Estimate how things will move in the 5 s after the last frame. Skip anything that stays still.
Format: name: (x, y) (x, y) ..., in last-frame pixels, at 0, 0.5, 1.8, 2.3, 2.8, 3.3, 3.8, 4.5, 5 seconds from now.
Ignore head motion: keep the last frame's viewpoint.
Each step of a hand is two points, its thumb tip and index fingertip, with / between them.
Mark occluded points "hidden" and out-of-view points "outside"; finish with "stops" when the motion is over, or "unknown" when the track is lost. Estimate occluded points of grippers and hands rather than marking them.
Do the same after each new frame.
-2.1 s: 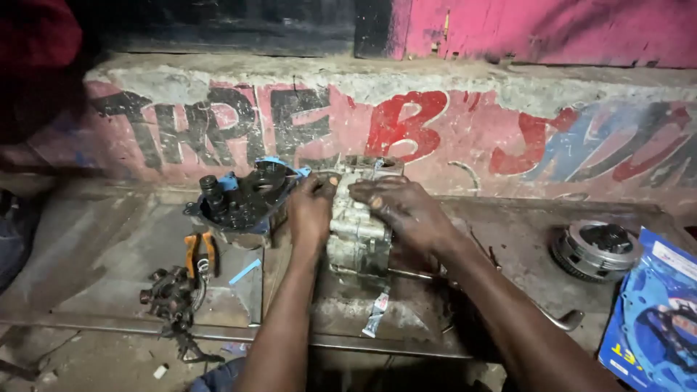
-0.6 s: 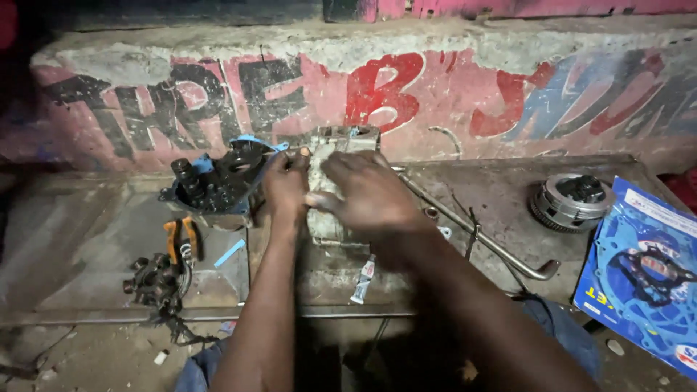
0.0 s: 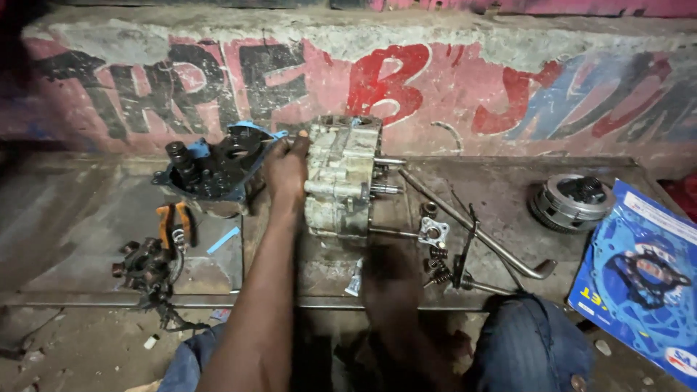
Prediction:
left hand: (304, 135)/(303, 156) (312, 141)/(304, 158) (345, 139)/(339, 135) (338, 142)/(323, 135) (339, 141)/(328, 139) (341, 141)/(331, 139) (340, 142)/(330, 139) (316, 139)/(317, 133) (314, 141)/(314, 134)
right hand: (368, 260)/(372, 246) (369, 265)/(376, 251) (355, 156)/(356, 127) (357, 160)/(357, 127) (356, 161)/(354, 129) (358, 165)/(362, 127) (358, 160)/(359, 126) (344, 151)/(364, 153) (376, 113)/(377, 105)

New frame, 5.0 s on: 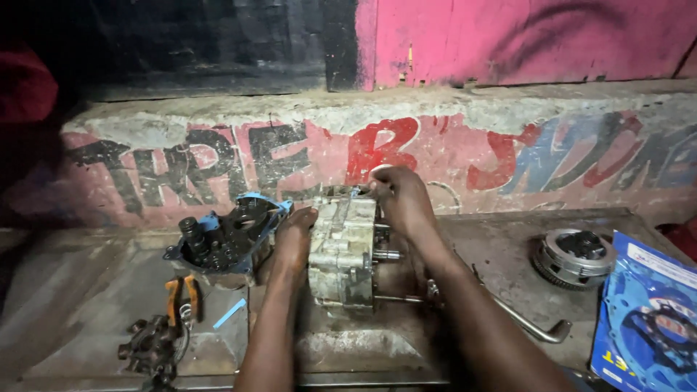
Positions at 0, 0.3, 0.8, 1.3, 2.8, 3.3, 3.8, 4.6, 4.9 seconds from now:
left hand: (316, 210)/(316, 203) (318, 211)/(317, 203) (319, 211)/(320, 206) (317, 210)/(316, 203) (317, 206)/(317, 201) (321, 214)/(325, 215) (324, 208)/(324, 210) stops
right hand: (372, 183)/(372, 175) (355, 192)/(352, 187) (349, 187)/(354, 187) (354, 191)/(355, 189) (418, 229)/(414, 230) (351, 192)/(361, 196) (351, 195)/(359, 195) stops

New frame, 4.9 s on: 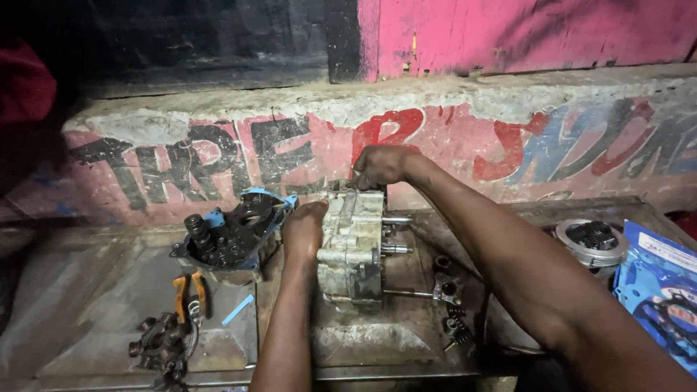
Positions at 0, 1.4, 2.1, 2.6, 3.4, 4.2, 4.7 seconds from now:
silver engine crankcase: (352, 244) (353, 242) (353, 242) (352, 242) (354, 240) (354, 226) (332, 238)
left hand: (327, 205)/(329, 204) (328, 201)/(331, 202) (325, 204)/(330, 204) (333, 203)/(330, 203) (330, 201)/(331, 202) (400, 257)/(320, 228) (306, 229)/(256, 243)
right hand: (358, 186)/(365, 183) (359, 185)/(368, 187) (358, 183)/(362, 184) (358, 187)/(362, 188) (372, 189)/(355, 190) (397, 212)/(403, 229) (366, 199)/(374, 216)

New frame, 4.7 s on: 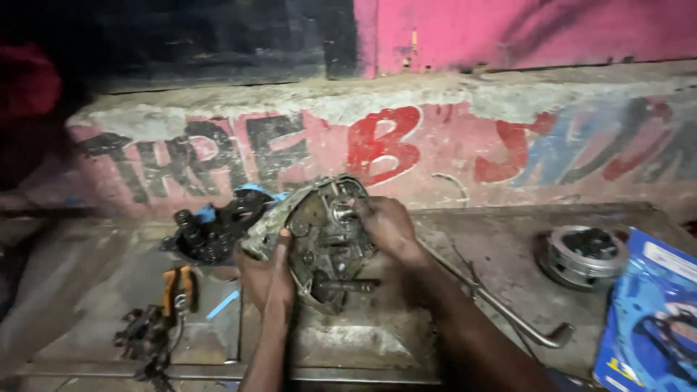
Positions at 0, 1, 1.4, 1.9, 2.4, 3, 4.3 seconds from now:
silver engine crankcase: (314, 240) (314, 254) (315, 253) (316, 251) (320, 249) (317, 248) (319, 253)
left hand: (285, 231)/(238, 242) (263, 212)/(265, 217) (263, 210)/(267, 224) (272, 211)/(269, 220) (252, 215)/(263, 229) (249, 216)/(255, 238) (243, 252)/(246, 278)
right hand: (350, 201)/(360, 218) (341, 231)/(359, 244) (383, 225)/(393, 242) (395, 206)/(388, 218) (397, 238)/(387, 222) (389, 222)/(395, 238) (381, 223)/(390, 224)

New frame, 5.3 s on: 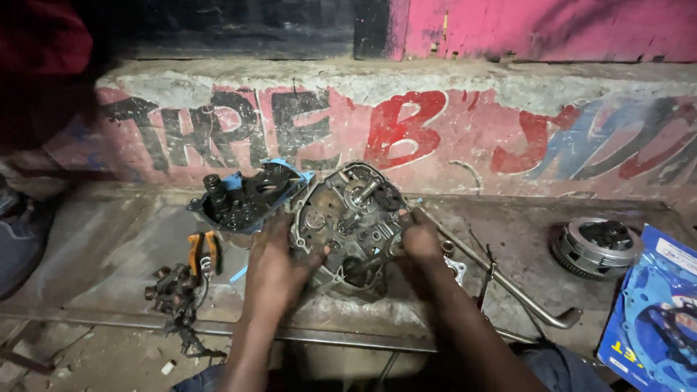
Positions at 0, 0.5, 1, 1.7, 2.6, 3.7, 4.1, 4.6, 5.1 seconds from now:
left hand: (322, 257)/(291, 222) (327, 240)/(296, 216) (328, 242)/(288, 220) (319, 236)/(294, 221) (316, 246)/(307, 221) (325, 248)/(303, 229) (320, 247)/(311, 222) (324, 251)/(303, 218) (288, 243)/(296, 215)
right hand: (399, 207)/(398, 218) (402, 204)/(399, 216) (404, 201)/(405, 208) (401, 202)/(398, 214) (402, 210)/(399, 219) (403, 203)/(407, 207) (401, 205)/(406, 209) (396, 206)/(404, 202) (346, 330)/(311, 271)

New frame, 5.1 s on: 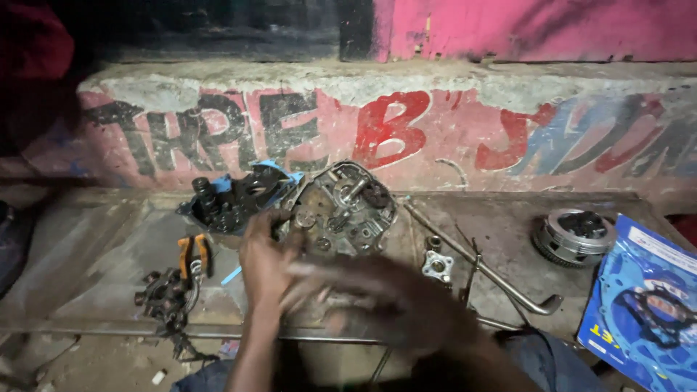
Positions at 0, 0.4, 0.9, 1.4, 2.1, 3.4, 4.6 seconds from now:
left hand: (276, 244)/(283, 216) (298, 219)/(300, 213) (323, 231)/(347, 219) (369, 222)/(369, 213) (331, 235)/(329, 218) (317, 236)/(327, 260) (310, 205)/(282, 206)
right hand: (330, 318)/(296, 265) (345, 303)/(313, 270) (400, 246)/(401, 221) (382, 267)/(378, 248) (373, 275)/(374, 241) (367, 266)/(362, 262) (389, 212)/(396, 215)

